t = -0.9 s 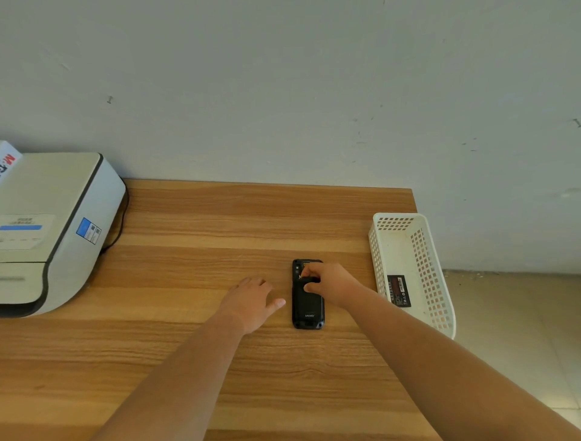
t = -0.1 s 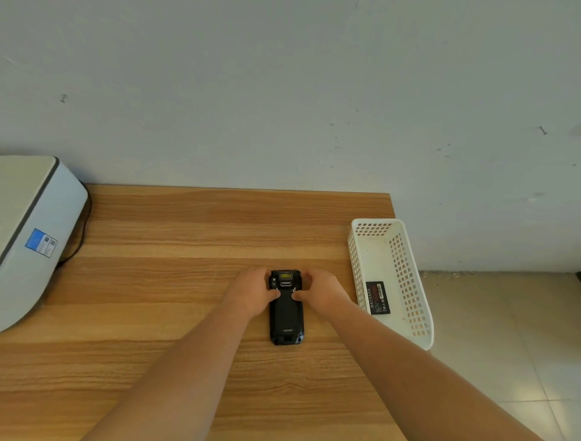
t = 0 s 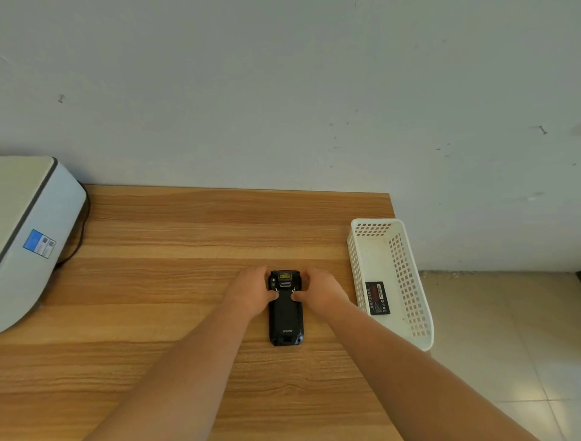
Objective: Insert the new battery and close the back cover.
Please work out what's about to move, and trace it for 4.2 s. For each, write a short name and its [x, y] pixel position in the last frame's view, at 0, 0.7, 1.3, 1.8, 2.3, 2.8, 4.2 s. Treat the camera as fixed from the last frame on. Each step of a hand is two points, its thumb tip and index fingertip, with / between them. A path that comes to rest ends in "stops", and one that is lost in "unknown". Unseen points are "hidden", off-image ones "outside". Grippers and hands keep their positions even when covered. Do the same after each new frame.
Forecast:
left hand: [277, 293]/[270, 275] [278, 290]/[271, 274] [278, 293]/[277, 276] [281, 296]/[280, 281] [278, 294]/[278, 285] [279, 294]/[279, 286] [277, 296]/[278, 282]
right hand: [292, 295]/[301, 276] [293, 294]/[300, 272] [294, 298]/[292, 283] [294, 298]/[293, 282] [294, 298]/[294, 284] [294, 298]/[294, 283] [294, 300]/[290, 286]

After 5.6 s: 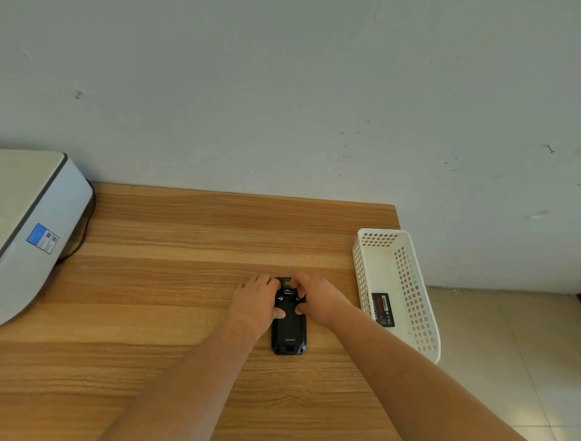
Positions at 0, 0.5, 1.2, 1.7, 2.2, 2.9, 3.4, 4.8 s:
left hand: [284, 308]/[280, 280] [285, 309]/[280, 282] [285, 308]/[280, 281] [284, 307]/[276, 295] [281, 302]/[274, 298] [284, 309]/[274, 298] [282, 325]/[273, 309] [281, 300]/[267, 304]
right hand: [297, 309]/[293, 287] [296, 310]/[294, 289] [298, 311]/[298, 290] [295, 305]/[309, 293] [298, 307]/[307, 298] [297, 314]/[307, 305] [297, 327]/[309, 321] [298, 306]/[309, 305]

